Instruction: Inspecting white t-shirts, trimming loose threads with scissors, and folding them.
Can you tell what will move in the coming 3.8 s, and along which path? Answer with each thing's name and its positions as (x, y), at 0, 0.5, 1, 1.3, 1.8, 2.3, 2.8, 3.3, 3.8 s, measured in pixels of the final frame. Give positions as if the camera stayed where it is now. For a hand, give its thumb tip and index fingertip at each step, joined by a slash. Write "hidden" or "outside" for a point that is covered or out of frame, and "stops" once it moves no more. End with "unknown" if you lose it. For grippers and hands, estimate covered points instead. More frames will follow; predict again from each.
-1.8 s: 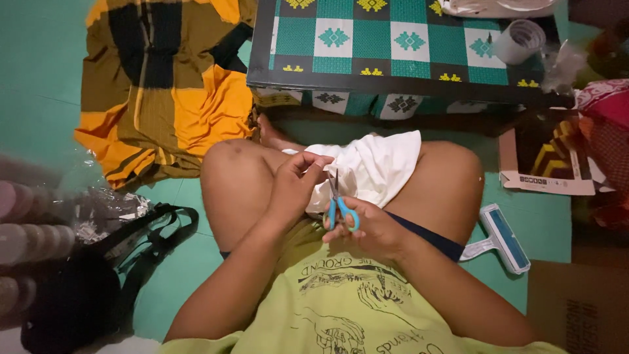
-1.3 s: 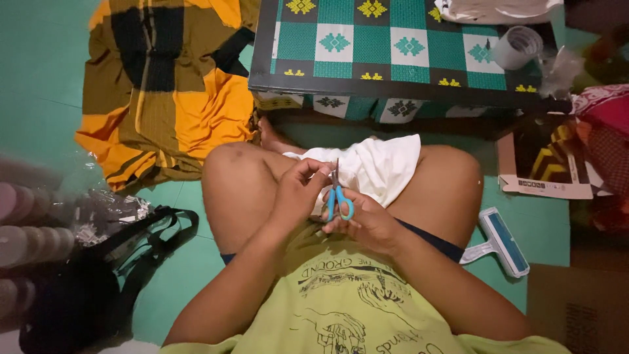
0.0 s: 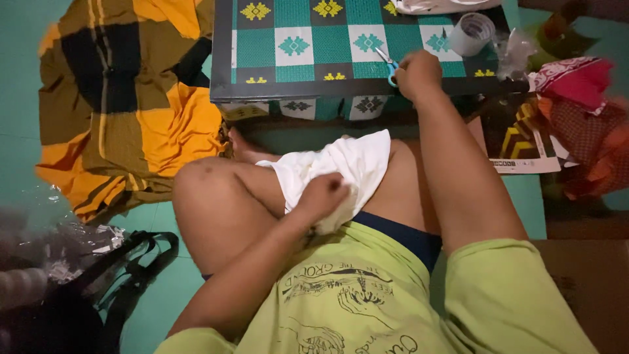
white printed t-shirt: (336, 175) (336, 178) (334, 181) (333, 184) (334, 162) (337, 162) (326, 199) (333, 196) (337, 185)
left hand: (345, 186)/(339, 193) (317, 175)/(319, 180) (312, 175)/(315, 184) (327, 187)/(326, 181) (277, 164)/(278, 157) (285, 147)/(293, 146) (318, 157)/(323, 173) (310, 180)/(315, 165) (294, 166)/(302, 178)
right hand: (396, 73)/(399, 76) (330, 179)/(328, 177) (344, 185)/(342, 184) (344, 159)/(342, 161) (411, 118)/(406, 122) (414, 138)/(412, 136) (361, 191)/(351, 172) (376, 169)/(369, 172) (410, 156)/(403, 164)

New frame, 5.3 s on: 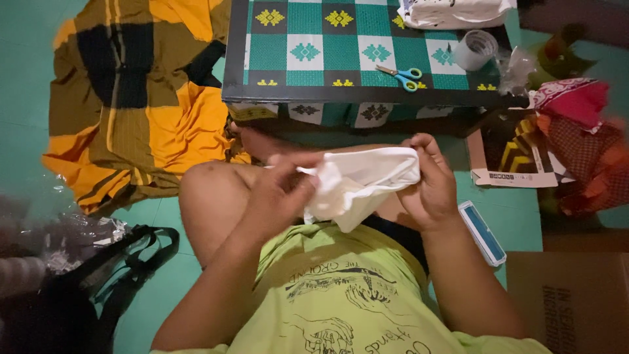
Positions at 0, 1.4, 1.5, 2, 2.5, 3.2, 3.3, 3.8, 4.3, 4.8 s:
white printed t-shirt: (354, 183) (364, 169) (365, 168) (353, 169) (341, 183) (339, 182) (337, 182) (333, 177) (336, 190) (339, 189)
left hand: (318, 193)/(322, 157) (348, 206)/(346, 202) (340, 182)/(341, 184) (338, 221)/(331, 214) (332, 164)/(335, 163) (303, 180)/(314, 192) (306, 183)/(318, 195) (322, 197)/(326, 199) (305, 190)/(311, 193) (309, 202)/(322, 189)
right hand: (417, 150)/(415, 145) (439, 100)/(434, 92) (442, 98)/(436, 90) (421, 103)/(415, 97) (334, 201)/(327, 146) (377, 160)/(367, 154) (370, 169)/(361, 154) (346, 190)/(344, 191) (374, 171)/(367, 166) (396, 162)/(390, 156)

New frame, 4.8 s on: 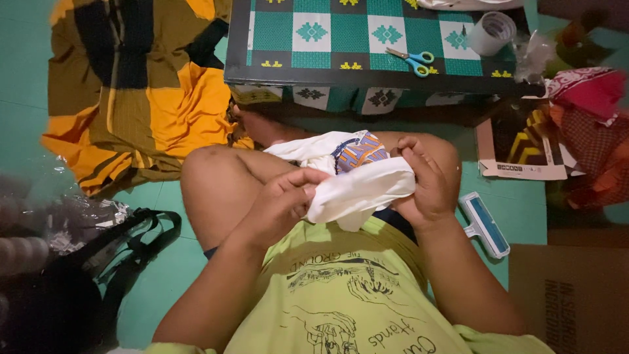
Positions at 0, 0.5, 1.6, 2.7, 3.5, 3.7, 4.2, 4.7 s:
white printed t-shirt: (346, 177) (345, 177) (341, 168) (346, 167) (323, 149) (318, 144) (356, 127) (362, 135)
left hand: (315, 190)/(329, 177) (312, 187)/(322, 169) (275, 158)/(271, 147) (324, 172)/(313, 143) (303, 129)/(313, 125) (325, 133)/(324, 112) (353, 198)/(318, 133) (347, 188)/(328, 159)
right hand: (406, 150)/(400, 144) (405, 151)/(399, 142) (428, 154)/(418, 137) (438, 139)/(409, 124) (378, 185)/(372, 142) (337, 222)/(327, 180) (389, 108)/(367, 100) (425, 118)/(396, 106)

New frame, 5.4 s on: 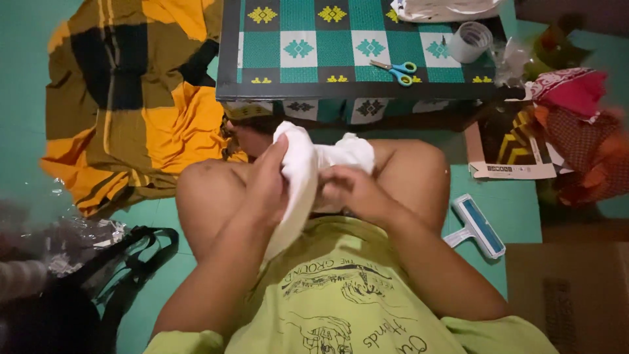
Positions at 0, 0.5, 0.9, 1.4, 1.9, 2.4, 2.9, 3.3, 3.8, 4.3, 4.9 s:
white printed t-shirt: (310, 167) (334, 170) (329, 171) (328, 162) (328, 176) (333, 178) (329, 164) (346, 178) (354, 160) (352, 145) (346, 150)
left hand: (286, 140)/(299, 142) (347, 222)/(333, 159) (323, 181)/(319, 184) (328, 177)/(329, 166) (319, 179)/(317, 176) (286, 166)/(293, 159) (270, 159)/(270, 150) (293, 173)/(299, 166) (297, 160)/(294, 155) (352, 151)/(333, 148) (273, 119)/(283, 129)
right hand: (320, 188)/(313, 181) (360, 134)/(336, 142) (357, 144)/(336, 154) (328, 188)/(332, 187) (348, 177)/(340, 182) (383, 153)/(366, 142) (407, 140)/(389, 115) (420, 136)/(391, 125) (469, 117)/(465, 106) (337, 172)/(334, 152) (412, 146)/(415, 132)

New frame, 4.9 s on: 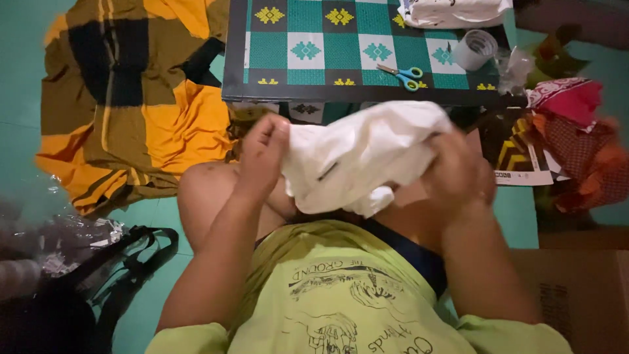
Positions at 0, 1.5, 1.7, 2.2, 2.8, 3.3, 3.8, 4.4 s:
white printed t-shirt: (356, 155) (322, 153) (324, 156) (336, 169) (350, 170) (351, 174) (363, 181) (364, 176)
left hand: (284, 123)/(294, 133) (355, 177)/(355, 161) (358, 196)/(366, 167) (357, 193)/(355, 176) (338, 130)/(349, 133) (326, 126)/(333, 132) (336, 142)/(334, 127) (362, 179)/(365, 185)
right hand: (420, 153)/(423, 139) (347, 195)/(353, 180) (361, 185)/(359, 176) (395, 166)/(385, 163) (373, 192)/(360, 185) (400, 174)/(385, 194) (416, 165)/(376, 166) (408, 169)/(378, 179)

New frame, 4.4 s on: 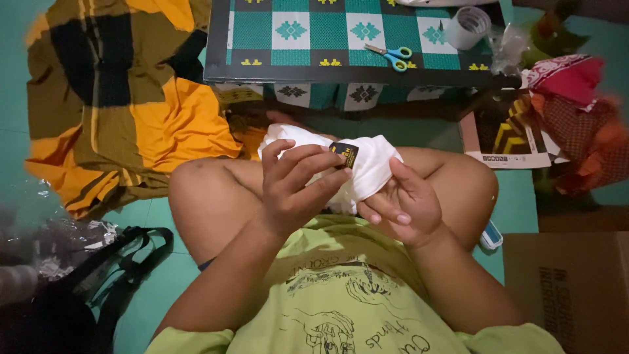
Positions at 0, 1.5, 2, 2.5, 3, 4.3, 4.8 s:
white printed t-shirt: (349, 167) (338, 168) (320, 167) (305, 160) (309, 163) stops
left hand: (346, 170)/(349, 176) (336, 176)/(333, 141) (322, 165)/(326, 165) (324, 165)/(319, 190) (334, 189)/(338, 177) (334, 187)/(335, 183) (334, 187)/(334, 183)
right hand: (396, 158)/(363, 170) (387, 154)/(360, 169) (369, 155)/(362, 153) (330, 189)/(330, 177) (343, 176)/(341, 185) (341, 179)/(342, 180) (358, 151)/(354, 151)

